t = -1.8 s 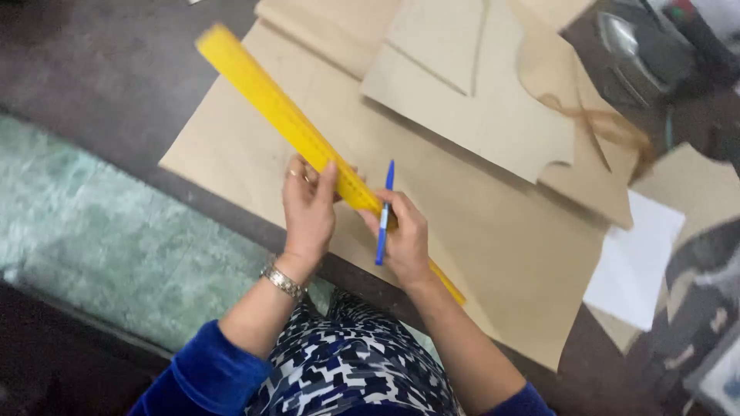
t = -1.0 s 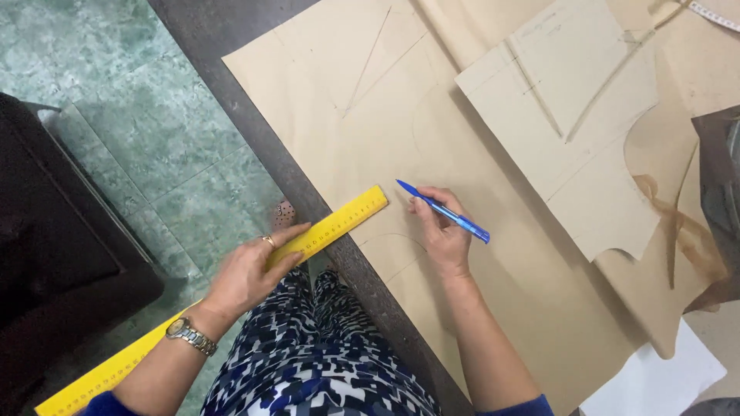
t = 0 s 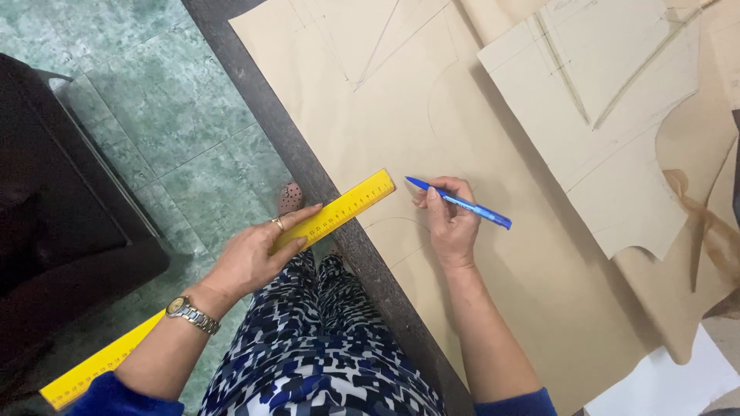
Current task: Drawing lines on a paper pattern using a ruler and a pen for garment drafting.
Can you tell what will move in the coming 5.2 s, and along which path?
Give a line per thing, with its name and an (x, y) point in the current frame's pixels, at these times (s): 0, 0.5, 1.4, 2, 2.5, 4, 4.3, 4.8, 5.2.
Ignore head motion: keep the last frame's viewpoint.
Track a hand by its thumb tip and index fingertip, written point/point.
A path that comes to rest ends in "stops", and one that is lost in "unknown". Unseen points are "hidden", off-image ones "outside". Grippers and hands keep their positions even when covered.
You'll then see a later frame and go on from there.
long yellow ruler: (222, 287) (225, 285) (220, 287) (218, 286) (222, 140) (383, 211) (409, 137) (284, 34) (249, 312)
blue ballpoint pen: (459, 202) (457, 202) (454, 206) (450, 204) (485, 204) (423, 303) (420, 262) (483, 274) (503, 279)
left hand: (297, 247)/(317, 212) (297, 247)/(316, 212) (296, 246)/(316, 212) (296, 245)/(316, 211) (243, 142)/(235, 115) (350, 180)/(368, 167) (400, 113)/outside (316, 4)/(294, 10) (337, 276)/(345, 243)
right hand: (430, 187)/(430, 183) (430, 188)/(428, 185) (423, 193)/(419, 193) (421, 194)/(419, 193) (460, 188)/(451, 186) (403, 276)/(431, 270) (401, 234)/(427, 228) (471, 244)/(473, 230) (488, 256)/(477, 242)

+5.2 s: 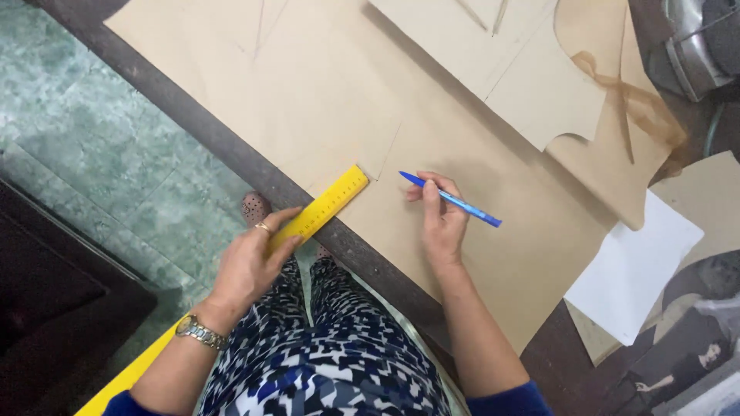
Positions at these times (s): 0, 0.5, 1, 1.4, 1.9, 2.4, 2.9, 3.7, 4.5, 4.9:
long yellow ruler: (220, 298) (237, 300) (238, 301) (235, 308) (228, 311) (213, 279) (254, 143) (318, 166) stops
blue ballpoint pen: (451, 199) (437, 198) (424, 203) (416, 204) (412, 206) (415, 204) (424, 243) (382, 259) stops
left hand: (297, 243)/(297, 211) (309, 248)/(310, 217) (309, 246)/(313, 215) (309, 246)/(313, 216) (306, 247)/(311, 219) (284, 217)/(278, 189) (178, 90)/(163, 86) (286, 146)/(307, 147) stops
right hand: (431, 181)/(419, 173) (408, 185)/(405, 180) (393, 193)/(388, 194) (386, 197)/(383, 197) (382, 199)/(378, 200) (383, 198)/(380, 199) (391, 237)/(402, 211) (361, 239)/(378, 228) stops

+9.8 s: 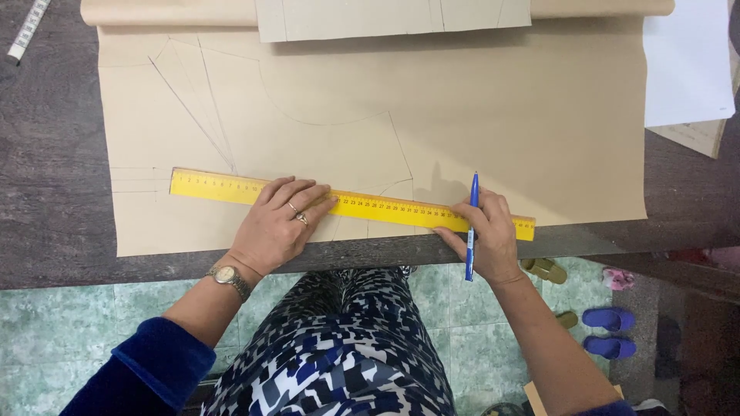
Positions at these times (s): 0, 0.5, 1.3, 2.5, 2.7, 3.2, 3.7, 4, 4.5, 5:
long yellow ruler: (353, 205) (353, 206) (352, 206) (352, 203) (349, 207) (294, 170) (324, 300) (386, 347) (397, 348) (398, 341)
blue ballpoint pen: (472, 225) (472, 226) (472, 227) (474, 220) (466, 210) (434, 214) (491, 127) (472, 139) stops
left hand: (323, 213)/(332, 202) (322, 215)/(332, 203) (323, 214)/(332, 203) (331, 213)/(332, 187) (332, 221)/(331, 193) (290, 167)/(227, 169) (360, 241)/(336, 230) (399, 263)/(379, 237) (408, 272)/(388, 240) (408, 270)/(388, 240)
right hand: (440, 226)/(452, 206) (440, 226)/(451, 206) (441, 226)/(452, 206) (441, 220)/(452, 198) (432, 220)/(444, 191) (396, 216)/(405, 199) (458, 129)/(442, 124) (439, 147)/(428, 144) (439, 155)/(432, 155) (439, 155)/(431, 154)

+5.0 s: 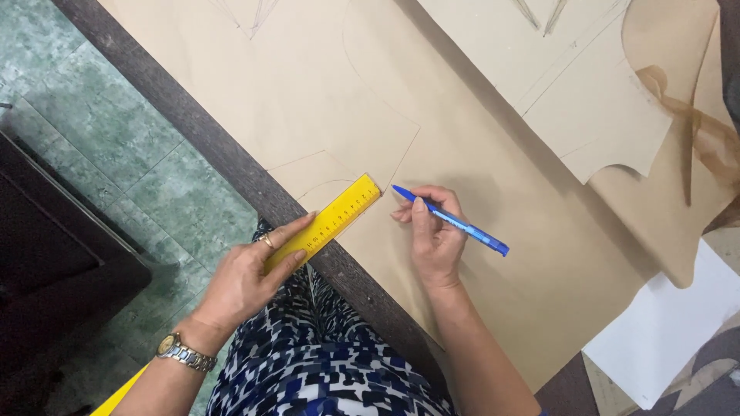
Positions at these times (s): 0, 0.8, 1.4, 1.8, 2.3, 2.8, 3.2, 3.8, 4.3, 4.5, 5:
long yellow ruler: (220, 306) (222, 305) (218, 308) (218, 308) (218, 308) (217, 309) (216, 310) (216, 309) (209, 306) (150, 155) (204, 131)
blue ballpoint pen: (451, 220) (452, 221) (430, 228) (428, 227) (428, 227) (428, 227) (425, 228) (424, 227) (424, 227) (424, 227) (432, 270)
left hand: (297, 261)/(309, 221) (300, 259)/(312, 220) (298, 257)/(311, 220) (300, 259)/(311, 222) (299, 259)/(312, 222) (300, 259)/(311, 221) (300, 259)/(312, 220) (300, 259)/(313, 221) (294, 255)/(302, 216) (146, 119)/(142, 128) (131, 62)/(132, 67)
right hand: (416, 199)/(412, 193) (419, 201)/(412, 199) (391, 217)/(387, 215) (393, 215)/(389, 213) (391, 215)/(388, 214) (391, 216)/(389, 214) (390, 217)/(386, 216) (387, 218)/(383, 216) (388, 217)/(384, 215) (389, 216)/(387, 216) (402, 245)/(401, 229)

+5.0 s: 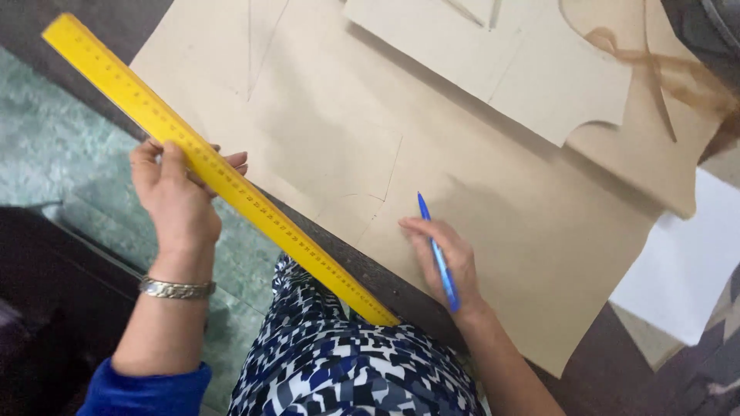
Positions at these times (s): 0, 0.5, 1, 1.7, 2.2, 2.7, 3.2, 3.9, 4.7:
long yellow ruler: (229, 183) (238, 142) (308, 180) stops
blue ballpoint pen: (438, 252) (363, 268) (404, 272) stops
left hand: (168, 145)/(168, 148) (172, 101)/(181, 94) (294, 190)/(308, 183) (299, 187)/(314, 184) stops
right hand: (408, 237)/(404, 224) (341, 259)/(350, 233) (383, 257)/(394, 233) (383, 255)/(398, 239) stops

